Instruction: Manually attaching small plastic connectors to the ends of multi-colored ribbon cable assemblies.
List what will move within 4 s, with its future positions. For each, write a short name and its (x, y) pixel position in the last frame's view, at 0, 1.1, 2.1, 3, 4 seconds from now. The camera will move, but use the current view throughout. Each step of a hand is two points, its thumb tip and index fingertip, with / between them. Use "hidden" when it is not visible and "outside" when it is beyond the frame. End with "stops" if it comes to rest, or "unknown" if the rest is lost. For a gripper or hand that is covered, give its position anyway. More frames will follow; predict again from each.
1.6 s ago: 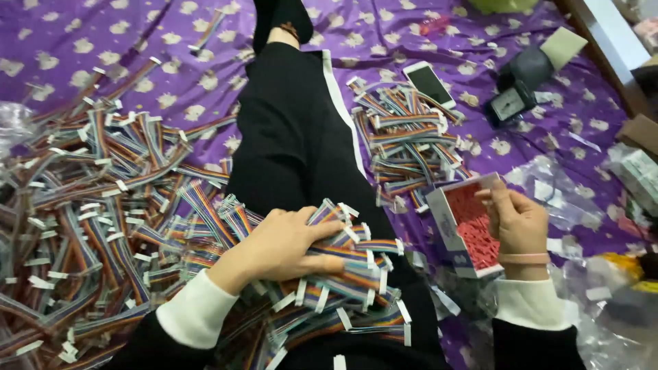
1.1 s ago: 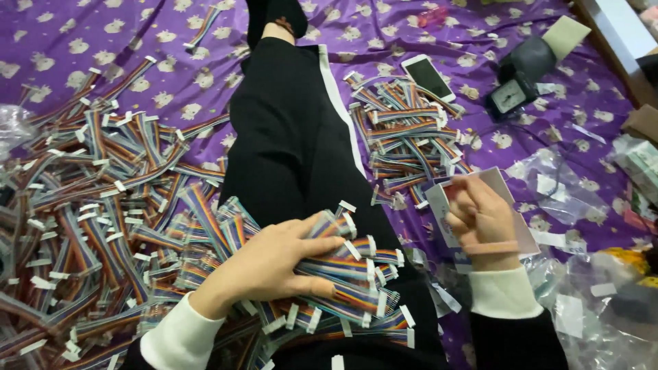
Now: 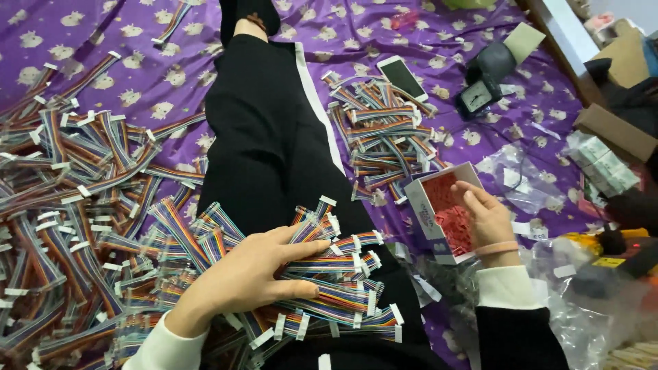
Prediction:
rainbow ribbon cable: hidden (352, 244) (366, 184) (314, 233) (322, 254)
left hand: (319, 295)/(326, 246) (343, 252)/(346, 237) (319, 240)/(314, 242) (280, 254)/(286, 237) (318, 282)/(329, 250)
right hand: (468, 195)/(461, 185) (372, 234)/(367, 218) (365, 193)/(358, 186) (338, 229)/(325, 228) (338, 262)/(328, 249)

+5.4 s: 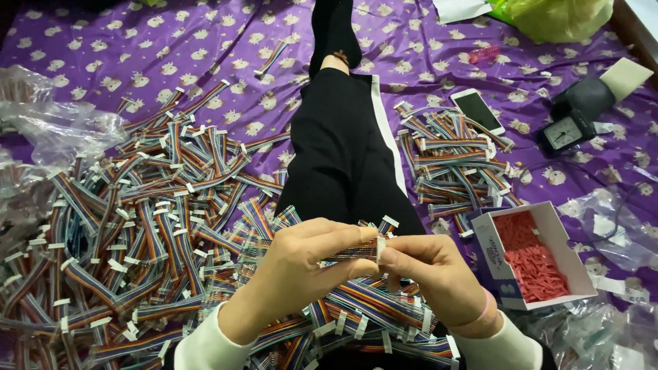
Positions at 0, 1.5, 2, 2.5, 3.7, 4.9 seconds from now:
rainbow ribbon cable: (355, 252) (347, 252) (347, 257) (347, 259) (342, 262) (342, 265)
left hand: (373, 272)/(373, 233) (354, 268)/(367, 236) (364, 270)/(374, 239) (361, 276)/(376, 237) (361, 275)/(365, 241) (349, 275)/(365, 244)
right hand: (387, 256)/(371, 258) (379, 255)/(364, 254) (376, 261)/(363, 271) (380, 261)/(366, 270) (370, 265)/(355, 270) (368, 272)/(361, 288)

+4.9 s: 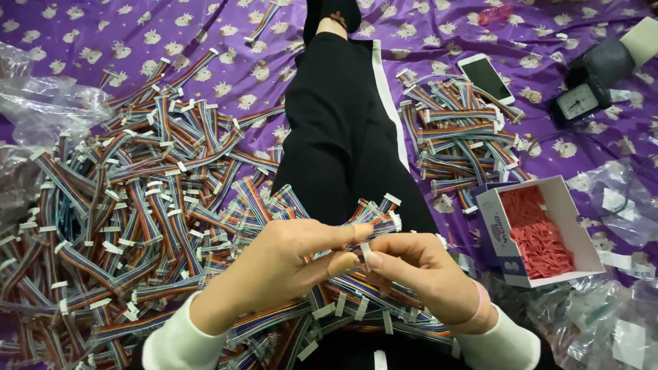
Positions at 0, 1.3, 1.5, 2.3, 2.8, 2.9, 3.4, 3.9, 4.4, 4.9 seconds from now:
rainbow ribbon cable: (344, 252) (342, 249) (343, 251) (353, 208) (332, 218) (327, 230) (329, 250) (331, 241) (324, 166) (318, 151)
rainbow ribbon cable: hidden hidden hidden hidden (327, 252) (328, 247) (325, 258) (317, 241) (327, 156) (383, 239)
left hand: (351, 263)/(368, 231) (356, 258)/(359, 234) (360, 265)/(360, 234) (329, 273)/(335, 264) (338, 265)/(348, 246) (354, 260)/(355, 236) (351, 264)/(360, 245) (341, 266)/(351, 242) (340, 172)/(347, 152) (398, 262)/(409, 261)
right hand: (372, 258)/(365, 274) (377, 256)/(365, 262) (375, 255)/(359, 255) (411, 216)/(397, 223) (388, 240)/(372, 237) (385, 251)/(368, 245) (365, 264)/(350, 259) (382, 254)/(363, 248) (347, 273)/(333, 256) (470, 264)/(461, 226)

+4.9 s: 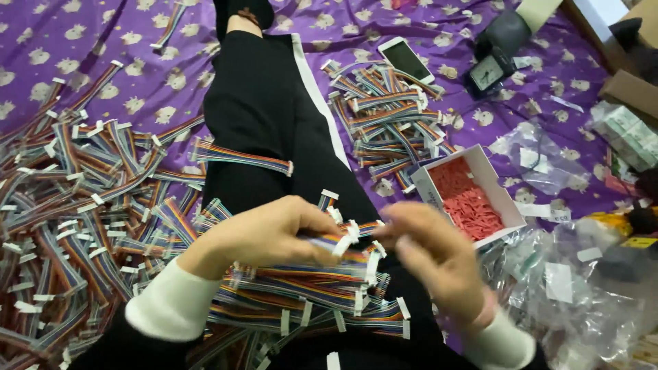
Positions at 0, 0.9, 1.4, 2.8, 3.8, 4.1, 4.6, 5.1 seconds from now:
rainbow ribbon cable: (314, 242) (276, 234) (291, 276) (311, 200) (295, 274) (291, 270) (283, 279) (269, 282)
rainbow ribbon cable: hidden hidden hidden (304, 270) (308, 250) (302, 245) (295, 252) (292, 253)
small bunch of red connectors: hidden (456, 193) (318, 217) hidden (330, 213) stops
left hand: (330, 262)/(344, 258) (294, 239)/(281, 236) (302, 285)/(296, 274) (337, 206)/(330, 197) (294, 298)/(333, 249) (297, 281)/(320, 240) (273, 276)/(307, 230) (293, 270)/(306, 236)
right hand: (402, 248)/(386, 213) (460, 188)/(456, 178) (331, 215)/(322, 213) (342, 264)/(330, 258) (339, 247)/(320, 236) (336, 249)/(324, 226) (323, 250)/(319, 267) (331, 246)/(324, 261)

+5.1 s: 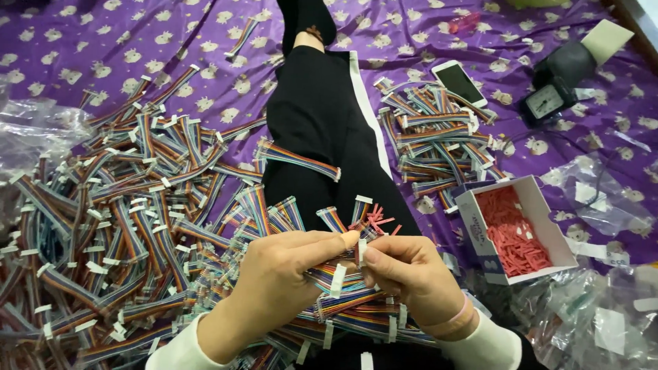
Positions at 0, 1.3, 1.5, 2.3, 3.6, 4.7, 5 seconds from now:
rainbow ribbon cable: (317, 275) (320, 272) (295, 231) (340, 211) (348, 285) (324, 273) (320, 272)
rainbow ribbon cable: (337, 254) (335, 254) (321, 255) (317, 295) (352, 253) (342, 255) (339, 252)
left hand: (337, 268)/(353, 239) (335, 265)/(359, 233) (354, 286)/(333, 180) (350, 217)/(351, 210) (357, 283)/(381, 257) (340, 265)/(361, 236) (346, 263)/(358, 234)
right hand: (371, 254)/(363, 267) (369, 254)/(359, 266) (371, 251)/(359, 262) (367, 311)/(351, 285) (395, 235)/(370, 234) (373, 255)/(362, 262) (371, 252)/(365, 264)

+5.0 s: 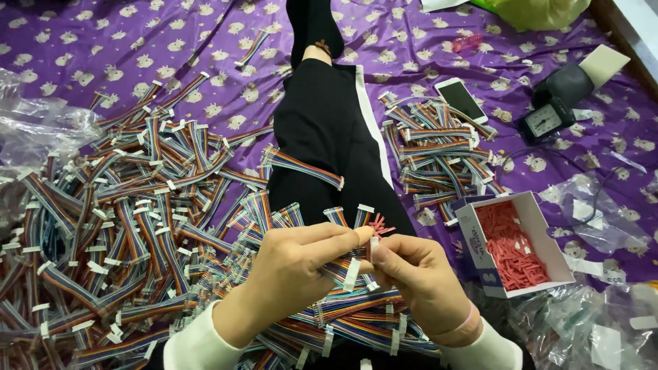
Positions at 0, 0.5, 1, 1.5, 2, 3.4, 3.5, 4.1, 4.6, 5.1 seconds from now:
rainbow ribbon cable: (331, 268) (327, 268) (330, 262) (332, 257) (317, 196) (330, 212) (335, 224) (362, 259) (353, 256) (351, 261)
rainbow ribbon cable: (350, 250) (346, 249) (345, 252) (340, 254) (298, 190) (313, 167) stops
rainbow ribbon cable: hidden hidden hidden hidden hidden (366, 248) (377, 246) (334, 218) (337, 223) (330, 225)
left hand: (356, 261)/(370, 232) (364, 270)/(367, 237) (370, 296)/(370, 232) (350, 271)/(360, 239) (344, 204)/(347, 200) (369, 219)/(383, 207) (374, 236)/(390, 216) (354, 272)/(403, 230) (356, 268)/(401, 232) (341, 265)/(389, 227)
right hand: (378, 252)/(372, 264) (377, 254)/(371, 266) (381, 256)/(376, 268) (372, 259)/(361, 272) (384, 246)/(373, 232) (404, 255)/(400, 241) (410, 261)/(404, 239) (405, 260)/(415, 225) (396, 255)/(382, 266) (402, 256)/(385, 255)

